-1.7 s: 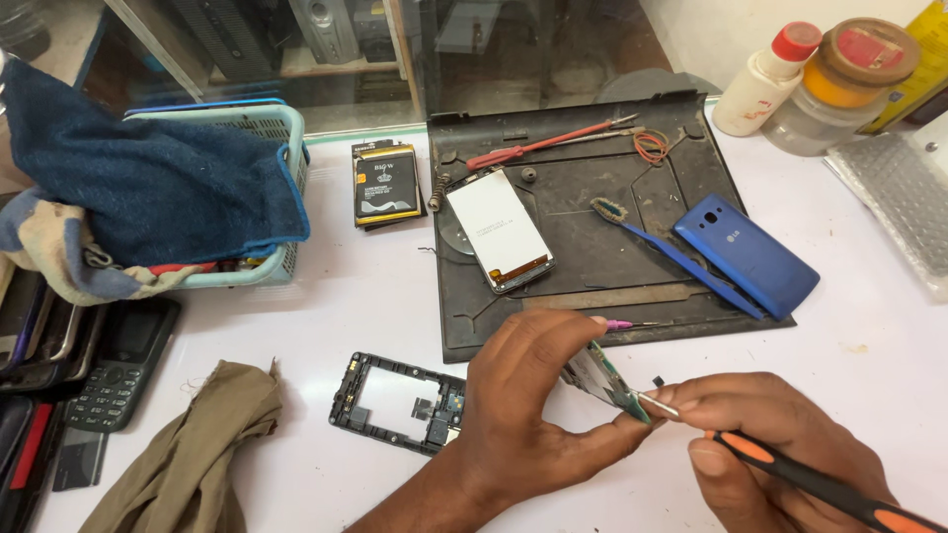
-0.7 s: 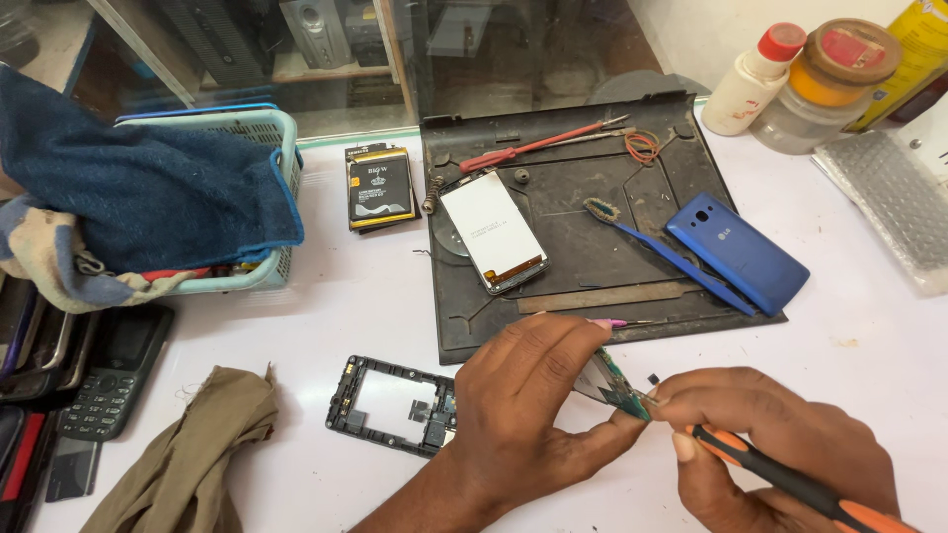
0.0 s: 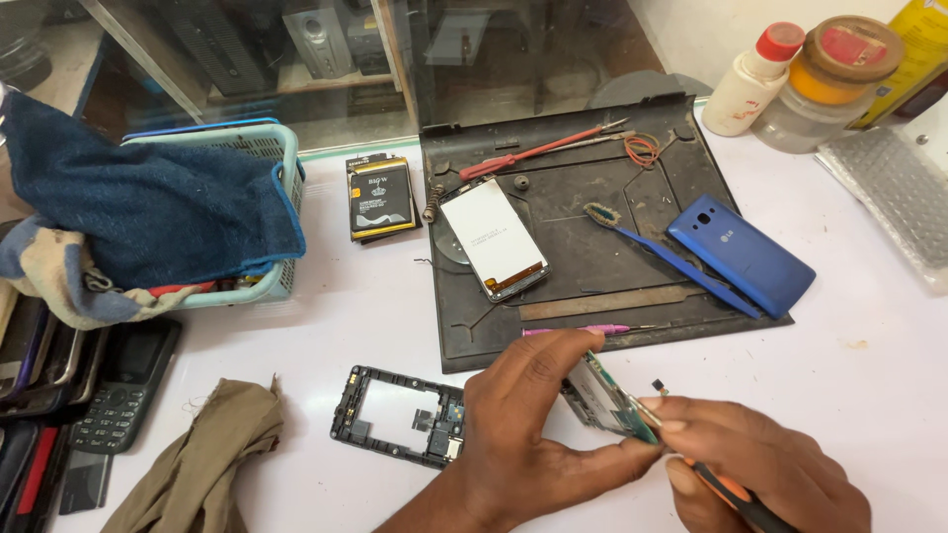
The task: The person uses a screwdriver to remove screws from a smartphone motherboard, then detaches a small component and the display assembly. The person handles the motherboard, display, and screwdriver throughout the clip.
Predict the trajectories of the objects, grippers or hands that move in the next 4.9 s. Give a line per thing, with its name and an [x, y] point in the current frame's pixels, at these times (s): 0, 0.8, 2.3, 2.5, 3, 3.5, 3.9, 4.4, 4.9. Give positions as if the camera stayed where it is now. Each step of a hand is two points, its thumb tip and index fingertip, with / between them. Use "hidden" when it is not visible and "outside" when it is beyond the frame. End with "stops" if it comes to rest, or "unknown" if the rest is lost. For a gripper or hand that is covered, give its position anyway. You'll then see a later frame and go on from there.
green smartphone motherboard: [607, 400] [618, 409] [619, 408] [616, 407] [581, 389] [547, 394] [522, 378] [571, 377] [585, 369]
orange and black screwdriver: [755, 511] [763, 518] [765, 516] [769, 518] [776, 330] [739, 277] [696, 242] [640, 289] [607, 293]
left hand: [656, 436]/[602, 331] [659, 447]/[605, 350] [661, 449]/[611, 346] [660, 448]/[610, 345] [582, 358]/[572, 292] [512, 300]/[590, 296] [519, 304]/[558, 275] [625, 425]/[575, 276] [629, 439]/[592, 287]
right hand: [667, 458]/[675, 426] [677, 482]/[686, 450] [679, 479]/[684, 450] [684, 466]/[685, 443] [688, 332]/[670, 319] [699, 297]/[684, 332] [664, 264]/[703, 272] [655, 295]/[662, 263] [635, 343]/[634, 372]

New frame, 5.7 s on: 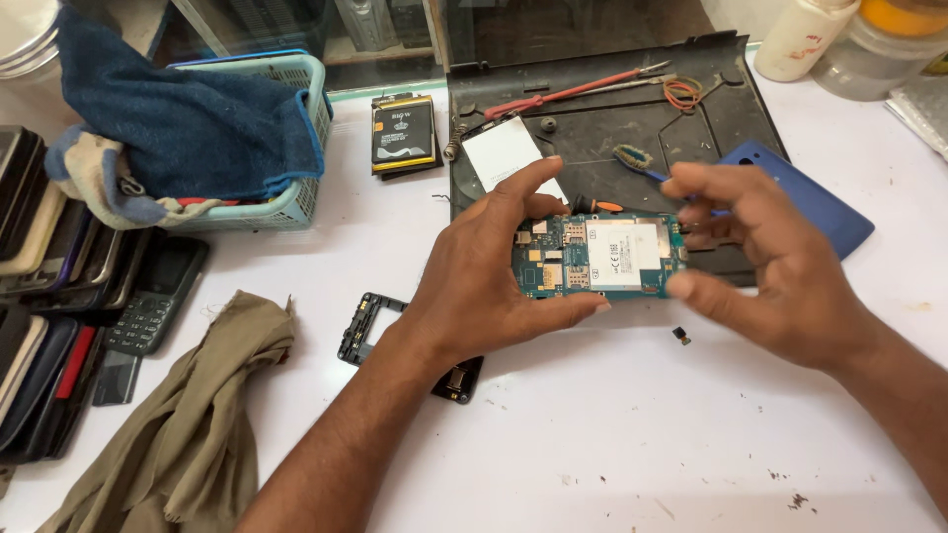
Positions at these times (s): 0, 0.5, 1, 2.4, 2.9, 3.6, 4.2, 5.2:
green smartphone motherboard: [595, 256] [609, 273] [631, 233] [664, 188] [634, 197] [632, 201] [632, 201] [661, 180]
white-backed phone display assembly: [510, 160] [510, 160] [510, 160] [510, 160] [510, 160] [506, 170] [595, 278] [568, 359]
left hand: [595, 310]/[553, 158] [595, 324]/[570, 174] [545, 240]/[486, 122] [457, 202]/[448, 182] [429, 204]/[403, 181] [434, 210]/[408, 186] [569, 290]/[572, 282] [543, 358]/[558, 355]
right hand: [676, 289]/[683, 177] [658, 338]/[644, 218] [671, 287]/[683, 207] [674, 232]/[725, 180] [633, 251]/[678, 178] [507, 232]/[552, 172] [604, 368]/[663, 271] [665, 229]/[709, 156]

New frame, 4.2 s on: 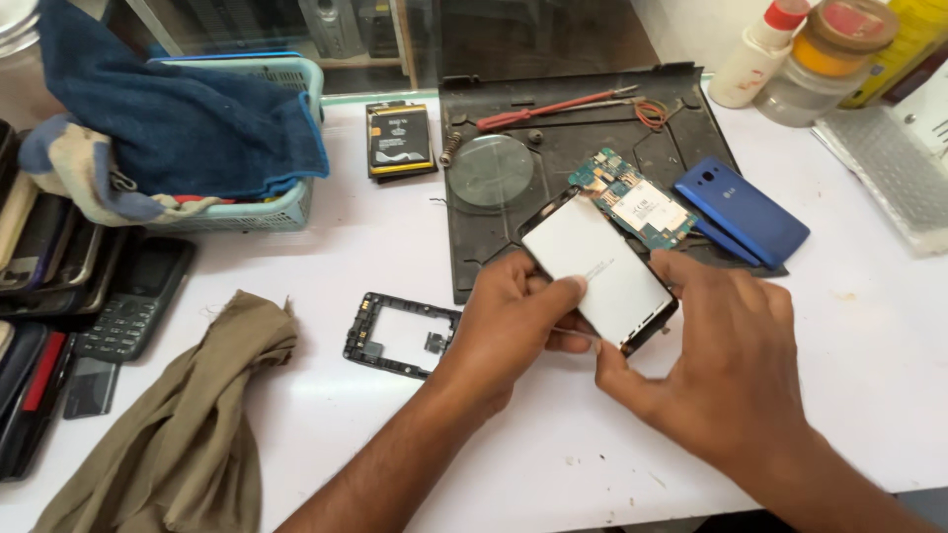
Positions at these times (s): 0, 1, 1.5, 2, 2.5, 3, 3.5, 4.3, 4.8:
green smartphone motherboard: [634, 200] [646, 188] [738, 278] [733, 304] [700, 349] [658, 353] [657, 351] [653, 357] [652, 358]
white-backed phone display assembly: [598, 272] [574, 347] [586, 349] [585, 349] [598, 349] [565, 333] [565, 335] [552, 337] [558, 339]
left hand: [575, 284]/[573, 278] [553, 346]/[563, 344] [564, 350]/[574, 338] [562, 352]/[568, 335] [583, 364]/[589, 344] [570, 365]/[575, 347] [568, 359]/[572, 339] [557, 352]/[562, 346] [568, 354]/[570, 348]
right hand: [611, 352]/[665, 263] [650, 231]/[684, 168] [821, 293]/[706, 296] [811, 327]/[692, 339] [737, 427]/[718, 355] [687, 434]/[693, 349] [684, 429]/[706, 343] [754, 373]/[728, 340] [715, 374]/[687, 360]

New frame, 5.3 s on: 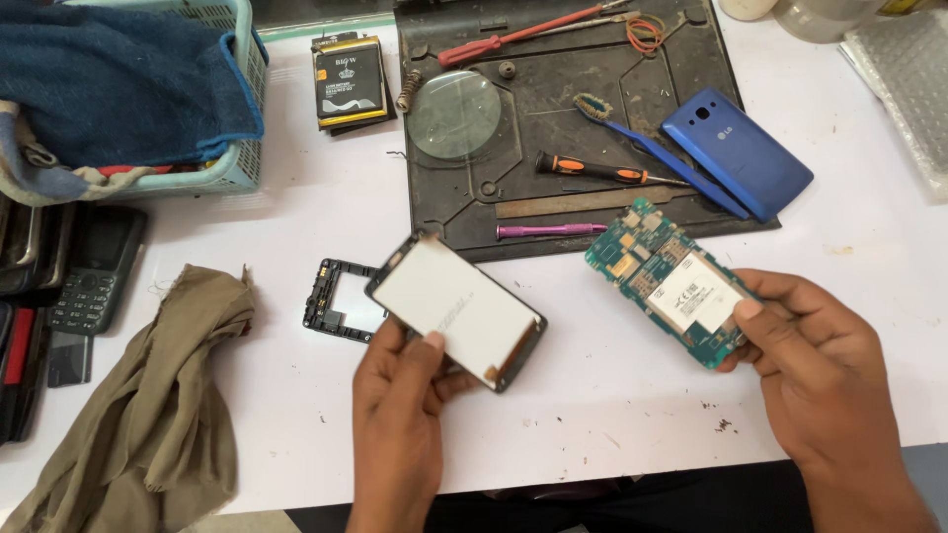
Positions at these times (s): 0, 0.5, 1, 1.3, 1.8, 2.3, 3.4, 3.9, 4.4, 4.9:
green smartphone motherboard: [674, 283] [705, 245] [608, 279] [564, 317] [590, 363] [595, 395] [598, 403] [609, 432] stops
white-backed phone display assembly: [456, 311] [470, 277] stops
tiny black camera module: [631, 285] [631, 285] [631, 285] [631, 285] [630, 286] [629, 285] [657, 296] [652, 305] [628, 344] [627, 350]
left hand: [432, 333]/[452, 304] [453, 294]/[435, 271] [518, 328]/[482, 297] [551, 334]/[546, 309] [566, 372]/[568, 352] [575, 389]/[585, 369] [570, 385]/[588, 370] [585, 407]/[602, 378] [588, 418]/[610, 386] [594, 416]/[611, 387]
right hand: [750, 303]/[729, 285] [780, 271]/[761, 256] [681, 297]/[659, 278] [664, 307]/[632, 299] [641, 295]/[641, 272] [639, 300]/[630, 281] [668, 300]/[658, 277] [676, 302]/[659, 288] [641, 343]/[632, 331] [637, 358]/[620, 346]

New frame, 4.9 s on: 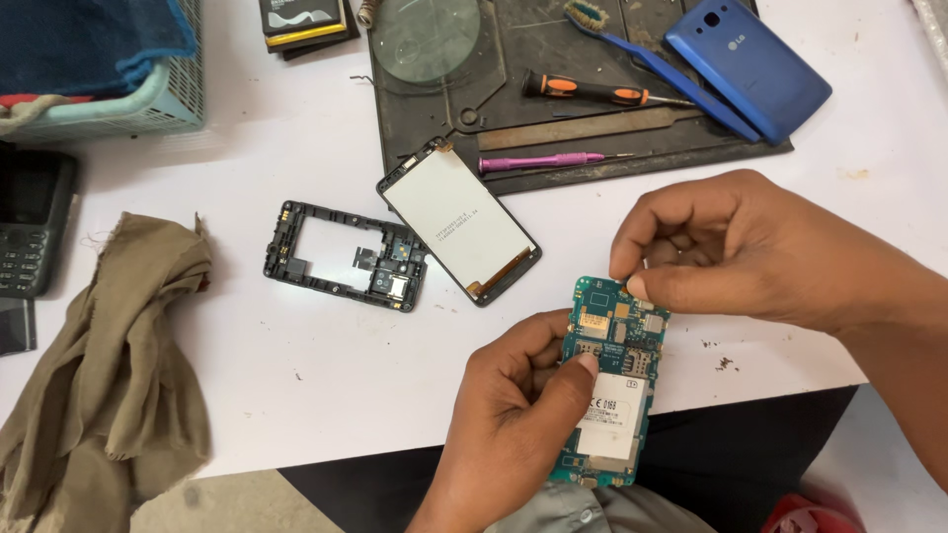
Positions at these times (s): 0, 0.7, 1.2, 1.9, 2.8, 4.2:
green smartphone motherboard: [612, 381] [600, 391] [592, 427] [585, 404] [569, 402] [593, 430]
tiny black camera module: [627, 287] [620, 307] [615, 342] [603, 341] [613, 353] [592, 344]
left hand: [590, 360]/[608, 329] [596, 359]/[602, 338] [594, 366]/[589, 374] [585, 358]/[575, 369] [586, 380]/[572, 370] [582, 366]/[585, 368]
right hand: [637, 295]/[618, 283] [632, 328]/[615, 286] [640, 369]/[616, 322] [614, 365]/[604, 337] [626, 379]/[615, 357] [629, 363]/[619, 354]

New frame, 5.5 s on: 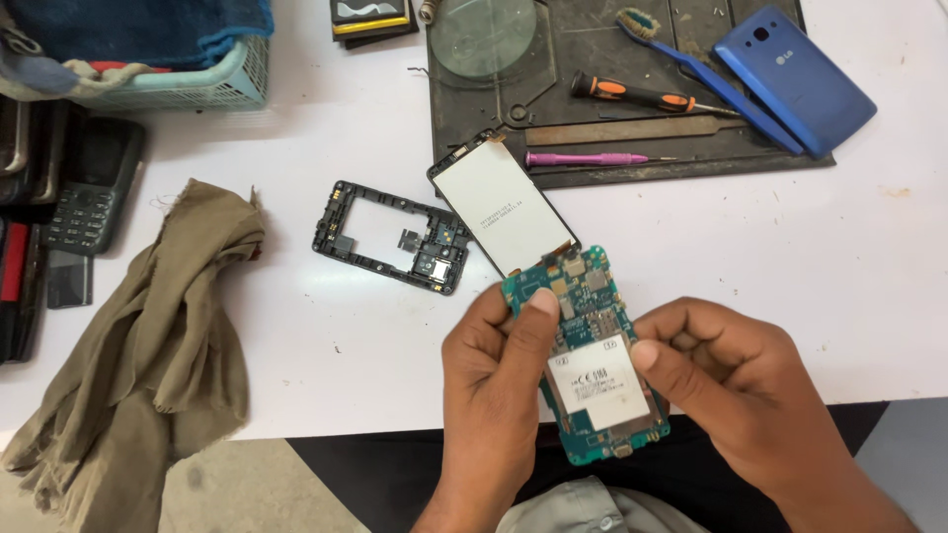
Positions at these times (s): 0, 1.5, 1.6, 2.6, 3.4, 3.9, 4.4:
green smartphone motherboard: [588, 355] [463, 328] [479, 319] [504, 316] [497, 326] [504, 320] [508, 311]
white-backed phone display assembly: [502, 206] [596, 227] [614, 245] [608, 314] [574, 300] [590, 297] [606, 306]
left hand: [542, 300]/[570, 296] [477, 325]/[498, 299] [494, 324]/[522, 290] [582, 346]/[566, 271] [514, 299]/[533, 216] [542, 302]/[545, 215] [566, 323]/[567, 233]
right hand: [647, 353]/[630, 350] [615, 318]/[668, 217] [641, 335]/[691, 234] [653, 406]/[686, 283] [652, 431]/[684, 287] [645, 418]/[679, 280] [648, 400]/[682, 277]

